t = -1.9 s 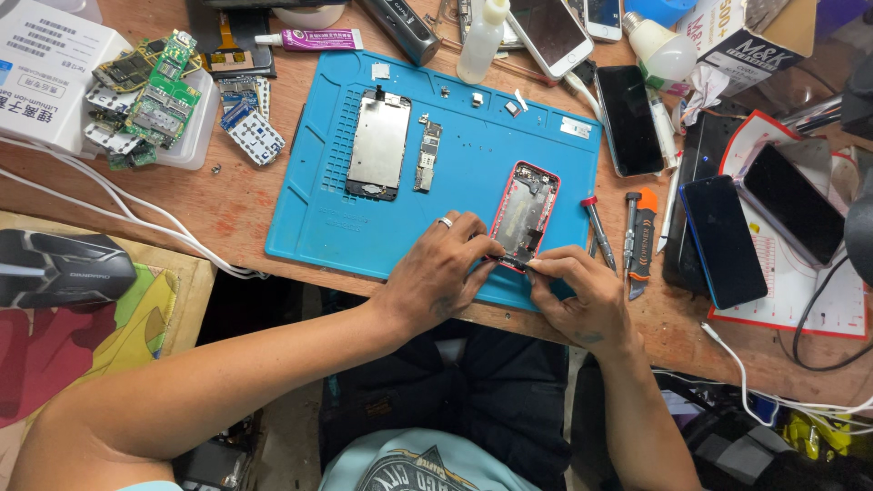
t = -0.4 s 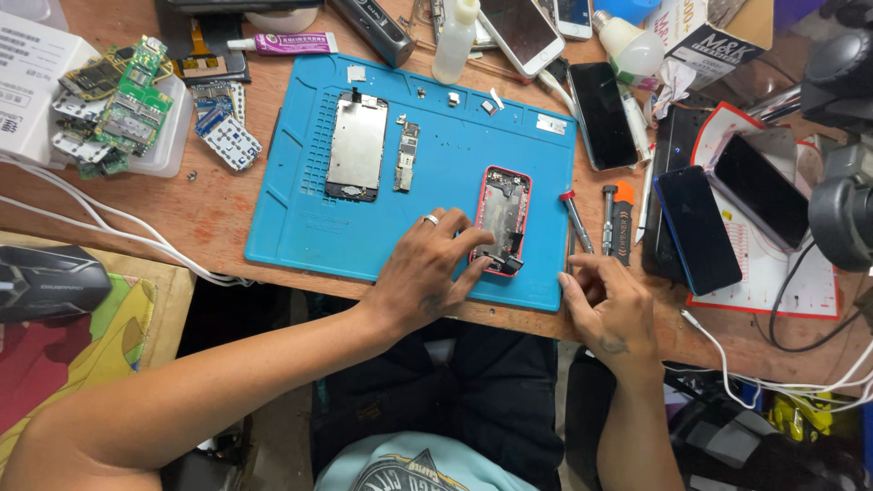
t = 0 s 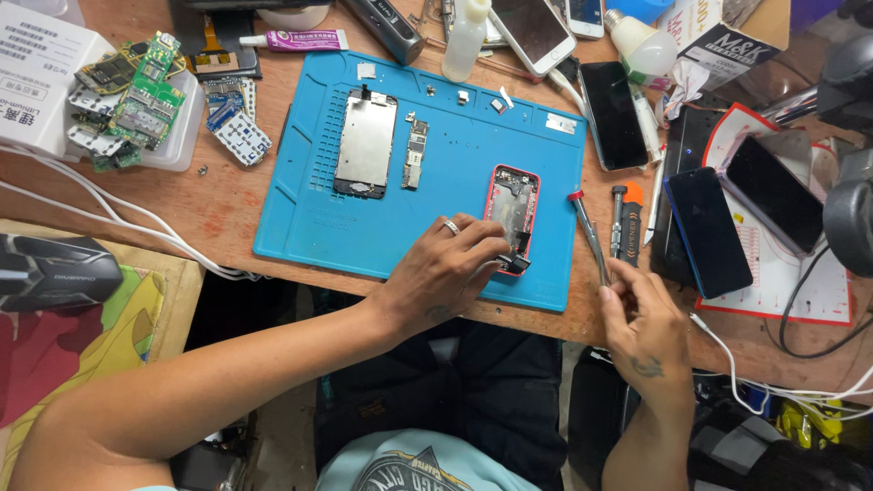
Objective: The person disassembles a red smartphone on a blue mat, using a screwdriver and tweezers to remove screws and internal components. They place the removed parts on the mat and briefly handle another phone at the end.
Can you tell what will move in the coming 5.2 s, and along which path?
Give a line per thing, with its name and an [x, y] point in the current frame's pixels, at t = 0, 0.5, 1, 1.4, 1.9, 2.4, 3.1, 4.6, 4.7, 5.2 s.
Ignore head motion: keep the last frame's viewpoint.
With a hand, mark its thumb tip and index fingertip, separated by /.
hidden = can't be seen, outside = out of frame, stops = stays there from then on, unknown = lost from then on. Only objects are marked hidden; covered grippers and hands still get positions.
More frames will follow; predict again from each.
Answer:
metal tweezers: [600, 262] [603, 273] [590, 280] [580, 288] [606, 282] [535, 279] stops
left hand: [493, 268]/[502, 250] [488, 269]/[502, 256] [485, 269]/[501, 256] [489, 267]/[498, 257] [492, 269]/[498, 255] [475, 269]/[494, 251] [487, 268]/[496, 256] [497, 280]/[496, 267] stops
right hand: [607, 292]/[614, 264] [573, 280]/[576, 271] [561, 280]/[582, 269] [553, 286]/[575, 275] [577, 280]/[576, 271] [518, 279]/[527, 265] [524, 283]/[526, 269] [506, 295]/[516, 263] [506, 295]/[515, 264] [515, 286]/[518, 257]

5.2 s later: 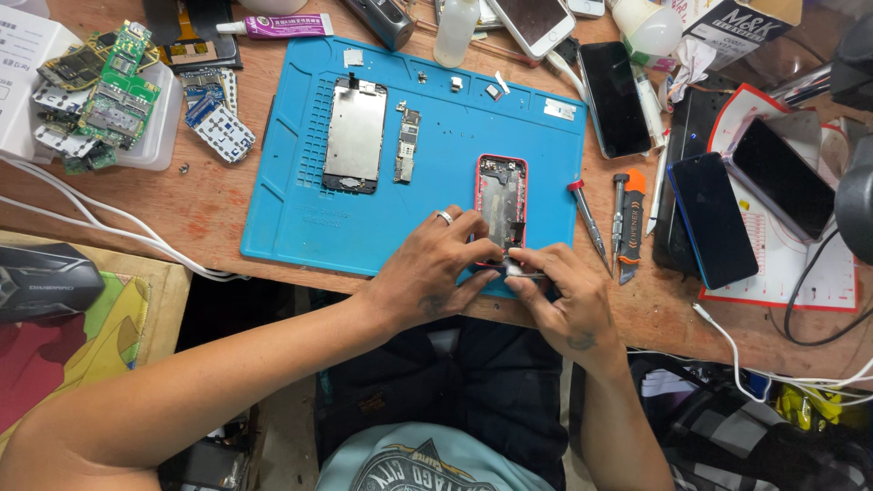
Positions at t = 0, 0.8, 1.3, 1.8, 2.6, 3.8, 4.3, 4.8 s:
metal tweezers: [527, 274] [566, 274] [592, 274] [590, 267] [592, 263] [579, 259] [561, 271] [522, 262]
right hand: [510, 281]/[513, 252] [581, 248]/[560, 244] [549, 268]/[554, 260] [555, 263]/[559, 258] [557, 260]/[559, 255] [549, 261]/[550, 255] [537, 266]/[535, 251] [508, 281]/[515, 245]

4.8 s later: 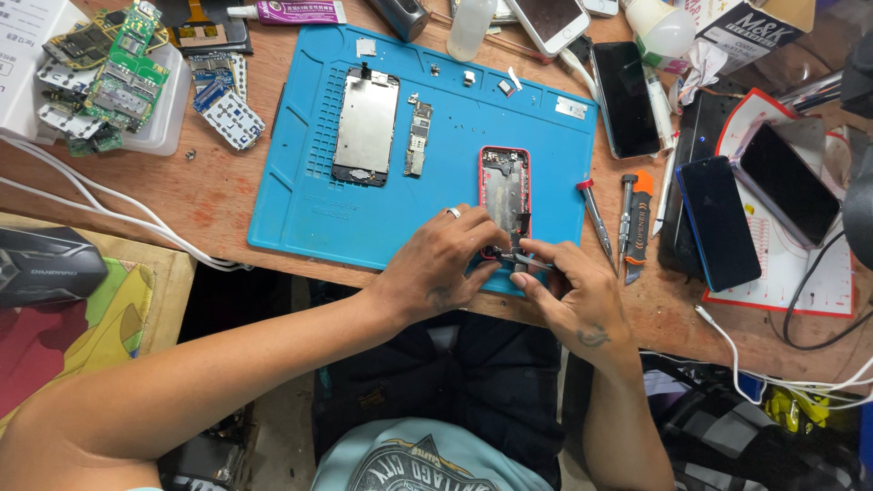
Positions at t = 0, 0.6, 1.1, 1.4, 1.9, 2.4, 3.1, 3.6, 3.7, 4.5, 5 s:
metal tweezers: [532, 261] [535, 256] [546, 256] [542, 265] [540, 260] [553, 255] [537, 270] [529, 273] [528, 273] [552, 253] [579, 214]
left hand: [498, 270]/[501, 247] [498, 268]/[500, 248] [497, 266]/[503, 234] [497, 266]/[508, 230] [498, 258]/[511, 228] [493, 262]/[505, 232] [496, 249]/[499, 235] [495, 246]/[502, 237] [494, 244]/[502, 237] [482, 264]/[498, 231] [490, 264]/[491, 238]
right hand: [517, 279]/[525, 243] [506, 288]/[523, 248] [534, 258]/[531, 244] [530, 265]/[526, 253] [526, 256]/[530, 250] [537, 254]/[539, 244] [531, 269]/[536, 259] [536, 274]/[537, 259] [535, 274]/[536, 259] [544, 260]/[551, 247] [568, 238]/[581, 218]

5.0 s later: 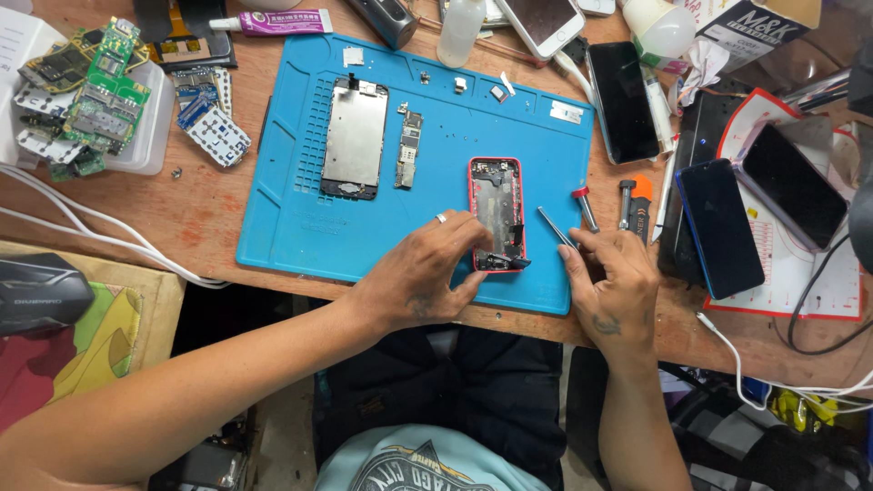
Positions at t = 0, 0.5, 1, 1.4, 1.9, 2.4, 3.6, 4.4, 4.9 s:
red-capped precision screwdriver: [588, 214] [594, 207] [568, 264] [539, 261] [532, 257] [531, 257] [516, 271] stops
right hand: [561, 247]/[574, 227] [590, 223]/[600, 206] [544, 263]/[615, 221] [512, 271]/[561, 236] [510, 267]/[549, 238] [510, 268]/[552, 232] [504, 281]/[533, 262] [517, 281]/[537, 256] [510, 287]/[534, 262]

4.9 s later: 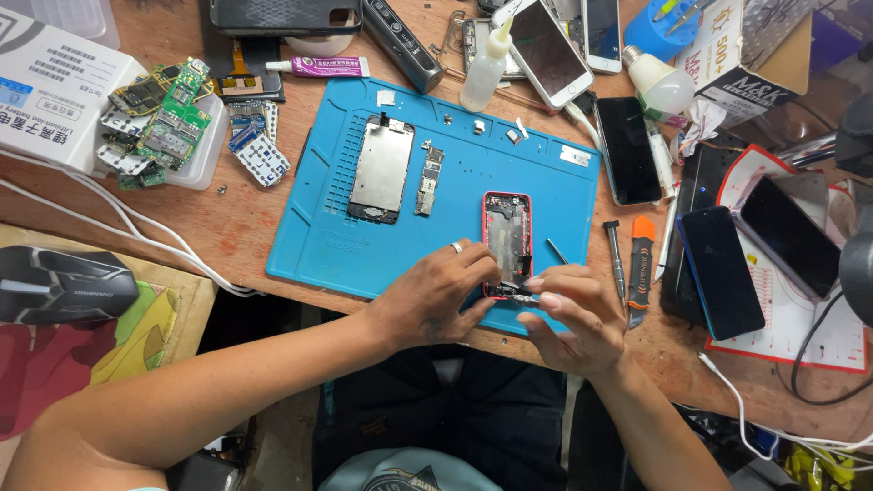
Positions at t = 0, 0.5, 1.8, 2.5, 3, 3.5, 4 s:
red-capped precision screwdriver: [532, 299] [534, 297] [549, 289] [544, 291] [549, 282] [540, 285] [560, 283]
right hand: [524, 314]/[548, 291] [522, 308]/[549, 284] [529, 295]/[563, 269] [530, 300]/[559, 267] [534, 296]/[564, 256] [525, 302]/[561, 261] [541, 293]/[586, 259]

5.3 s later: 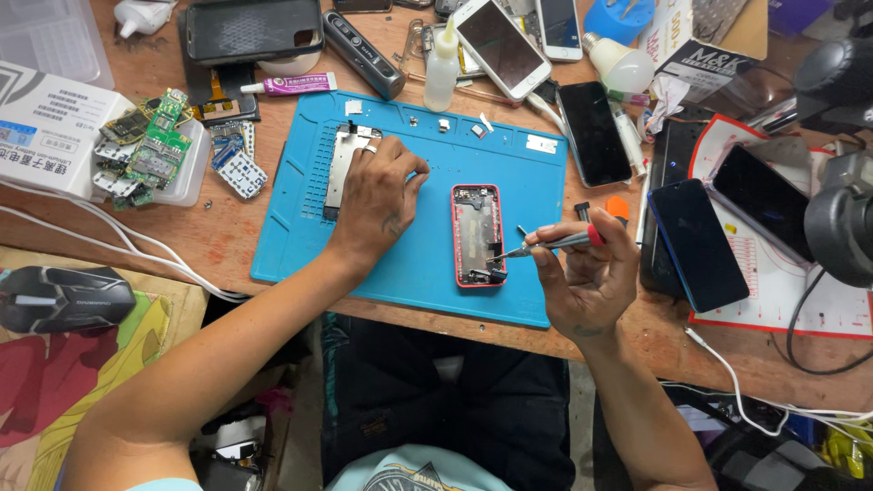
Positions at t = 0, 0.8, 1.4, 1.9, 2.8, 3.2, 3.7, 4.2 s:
red-capped precision screwdriver: [557, 243] [548, 246] [520, 256] [517, 260] [505, 281] [504, 280] [508, 281] [510, 273]
left hand: [423, 176]/[424, 173] [419, 155]/[423, 151] [461, 300]/[456, 274] [463, 292]/[458, 272] [461, 292]/[468, 266] [461, 295]/[453, 271] [465, 291]/[465, 264] [467, 290]/[466, 259]
right hand: [535, 253]/[593, 209] [530, 255]/[584, 211] [499, 268]/[524, 231] [497, 271]/[521, 237] [494, 296]/[511, 266] [498, 288]/[515, 264] [502, 286]/[515, 264] [502, 281]/[518, 253]

